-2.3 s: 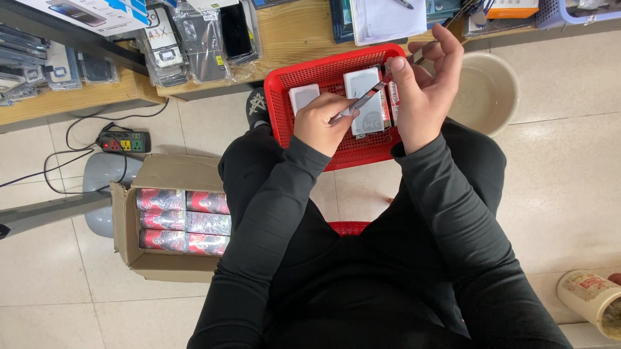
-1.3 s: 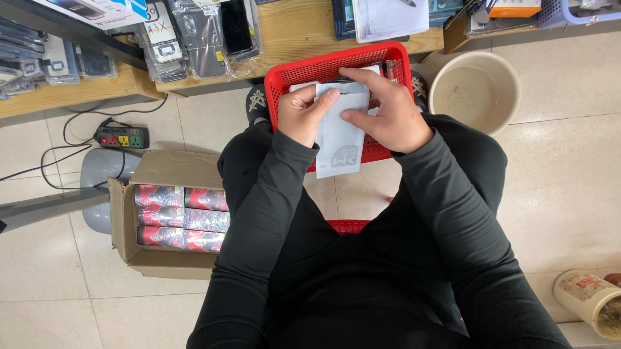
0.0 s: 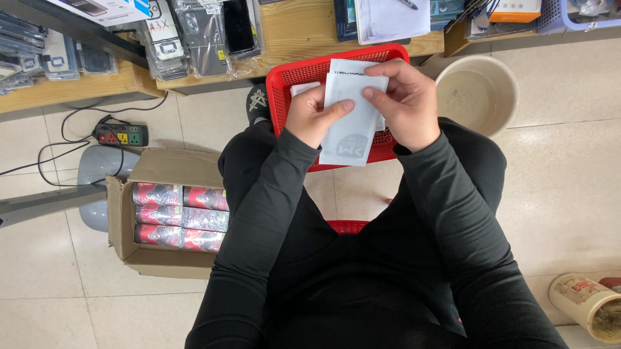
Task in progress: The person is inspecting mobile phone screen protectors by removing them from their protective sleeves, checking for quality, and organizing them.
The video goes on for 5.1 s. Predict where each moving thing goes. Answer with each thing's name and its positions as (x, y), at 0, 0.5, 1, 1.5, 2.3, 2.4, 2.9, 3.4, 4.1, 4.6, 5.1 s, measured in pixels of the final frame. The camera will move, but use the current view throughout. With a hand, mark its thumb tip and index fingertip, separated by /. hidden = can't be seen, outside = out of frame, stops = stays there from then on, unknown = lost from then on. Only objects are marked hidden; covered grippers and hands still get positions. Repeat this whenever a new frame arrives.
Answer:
white paper sleeve with grey logo: (350, 112) (348, 112) (338, 104) (323, 103) (353, 120) (349, 129) (346, 136) (301, 95) (320, 96) (307, 113) (307, 112)
left hand: (351, 102)/(351, 89) (353, 101)/(351, 88) (338, 80)/(332, 84) (288, 62)/(304, 62) (356, 92)/(349, 105) (356, 93)/(348, 101) (347, 86)/(348, 99) (269, 48)/(277, 73) (283, 66)/(285, 96) (396, 199)/(387, 190) (385, 173)/(369, 170)
right hand: (363, 89)/(367, 73) (359, 95)/(362, 76) (339, 129)/(334, 109) (321, 147)/(319, 154) (368, 80)/(362, 92) (356, 90)/(354, 100) (362, 77)/(356, 96) (325, 139)/(328, 155) (331, 113)/(329, 120) (317, 136)/(320, 134) (310, 144)/(311, 128)

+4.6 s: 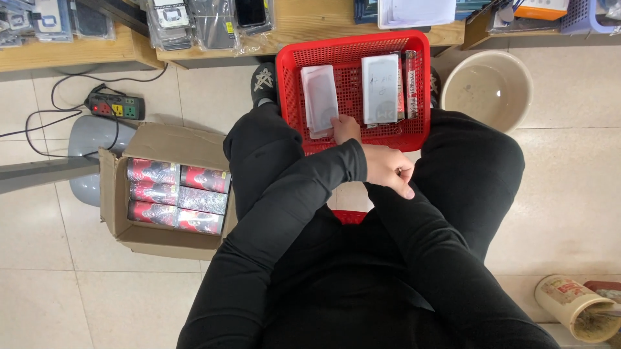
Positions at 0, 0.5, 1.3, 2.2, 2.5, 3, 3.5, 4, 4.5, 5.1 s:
white paper sleeve with handwriting: (381, 89) (381, 89) (381, 89) (381, 89) (384, 89) (377, 72) (385, 48) (338, 93) (360, 101) (379, 138)
left hand: (411, 196)/(401, 186) (400, 168)/(383, 164) (396, 163)/(385, 155) (372, 133)/(363, 134) (368, 130)/(360, 129) (387, 172)/(381, 152) (397, 144)/(386, 139) (305, 52)/(368, 54) (332, 60)/(387, 67) (372, 86)/(414, 127)
right hand: (328, 124)/(331, 122) (319, 132)/(322, 114) (327, 125)/(319, 107) (373, 109)/(403, 93) (379, 109)/(407, 93) (379, 82)/(381, 85) (392, 67)/(391, 72) (350, 120)/(346, 137) (353, 129)/(349, 130) (444, 93)/(396, 72)

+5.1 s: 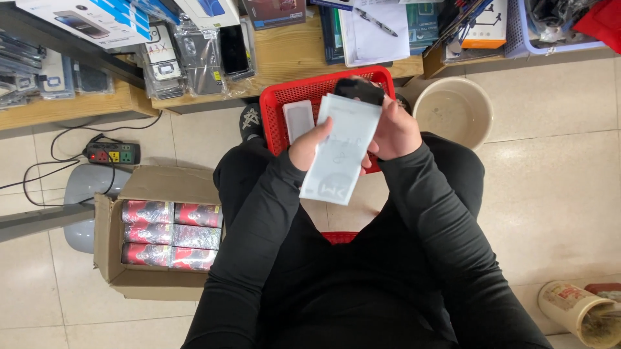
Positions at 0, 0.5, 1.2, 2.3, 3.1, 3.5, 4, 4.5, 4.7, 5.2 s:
white paper sleeve with handwriting: (341, 149) (361, 169) (341, 153) (292, 121) (317, 130) (317, 131) (313, 127) (312, 128) (311, 128) (308, 133)
black screen protector with eagle print: (357, 97) (387, 114) (349, 141) (301, 112) (326, 127) (327, 126) (322, 122) (319, 122) (318, 123) (315, 130)
left hand: (332, 108)/(372, 139) (355, 142)/(399, 149) (327, 110)/(375, 127) (270, 87)/(292, 76) (304, 98)/(339, 95) (303, 97)/(349, 100) (297, 95)/(340, 92) (290, 96)/(340, 91) (287, 95)/(340, 95) (284, 98)/(339, 108)
right hand: (388, 108)/(349, 95) (439, 89)/(390, 62) (385, 91)/(352, 87) (311, 183)/(291, 144) (344, 137)/(324, 101) (373, 114)/(368, 62) (361, 114)/(354, 73) (362, 114)/(353, 73) (363, 111)/(353, 73) (364, 109)/(352, 74)

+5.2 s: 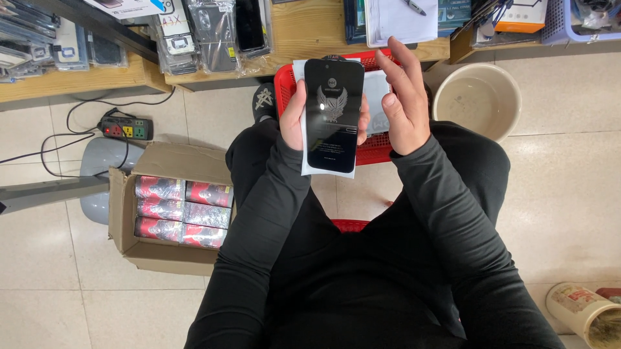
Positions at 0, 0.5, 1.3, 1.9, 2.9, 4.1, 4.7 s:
white paper sleeve with handwriting: (326, 118) (334, 114) (342, 123) (308, 105) (316, 103) (345, 126) (319, 113)
black screen protector with eagle print: (333, 115) (341, 109) (351, 119) (319, 91) (326, 92) (354, 120) (329, 103)
left hand: (302, 79)/(361, 92) (314, 78)/(364, 83) (333, 85)/(367, 88) (287, 64)/(340, 71) (299, 62)/(348, 70) (331, 96)/(360, 90) (296, 72)/(349, 70)
right hand: (388, 95)/(377, 55) (384, 103)/(385, 50) (377, 109)/(361, 66) (319, 177)/(294, 143) (324, 181)/(301, 139) (391, 107)/(393, 52) (331, 161)/(308, 121)

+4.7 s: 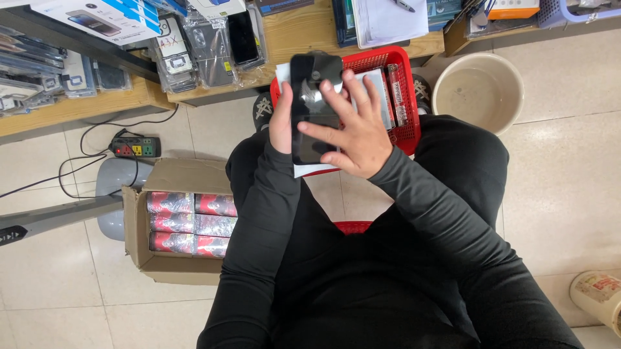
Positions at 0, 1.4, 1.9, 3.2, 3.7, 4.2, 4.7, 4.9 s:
white paper sleeve with handwriting: (307, 119) (336, 128) (307, 117) (333, 121) (286, 103) (272, 99) (284, 107) (283, 108)
black screen protector with eagle print: (316, 109) (345, 125) (315, 105) (339, 110) (285, 86) (269, 81) (277, 87) (278, 88)
left hand: (280, 81)/(332, 75) (319, 97)/(347, 93) (280, 79)/(334, 73) (312, 85)/(345, 73) (252, 75)/(287, 52) (230, 74)/(264, 44) (233, 77)/(246, 43) (231, 78)/(246, 43)
right hand: (321, 166)/(296, 128) (380, 106)/(370, 50) (313, 167)/(289, 131) (377, 100)/(359, 54) (347, 134)/(316, 107) (325, 173)/(299, 134) (338, 155)/(314, 116) (340, 154)/(319, 110)

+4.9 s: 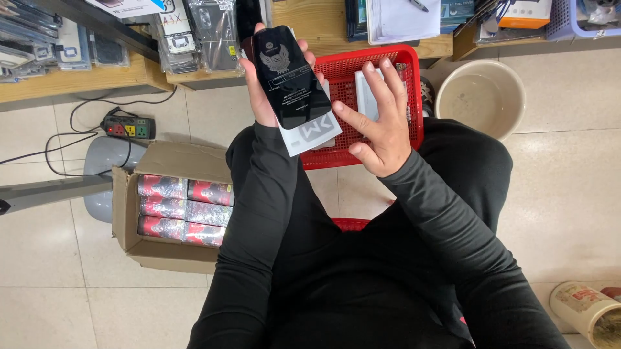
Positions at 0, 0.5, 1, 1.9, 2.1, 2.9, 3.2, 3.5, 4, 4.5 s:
white paper sleeve with handwriting: (294, 99) (296, 104) (327, 108) (316, 108) (311, 117) (323, 118) (319, 110) (306, 103) (333, 111) (347, 118)
black screen protector with eagle print: (290, 78) (300, 82) (341, 102) (336, 110) (327, 110) (322, 105) (327, 97) (322, 92) (348, 101) (370, 112)
left hand: (243, 63)/(262, 27) (263, 61)/(277, 29) (334, 89)/(342, 53) (332, 101)/(341, 54) (307, 84)/(331, 46) (296, 73)/(332, 40) (307, 70)/(341, 62) (308, 62)/(314, 53) (342, 84)/(336, 47) (384, 129)/(363, 58)
right hand: (352, 150)/(335, 104) (338, 178)/(313, 136) (357, 149)/(331, 108) (374, 115)/(362, 74) (381, 112)/(365, 72) (392, 95)/(372, 65) (373, 123)/(363, 87) (336, 178)/(313, 147) (368, 133)/(341, 98) (387, 101)/(390, 51)

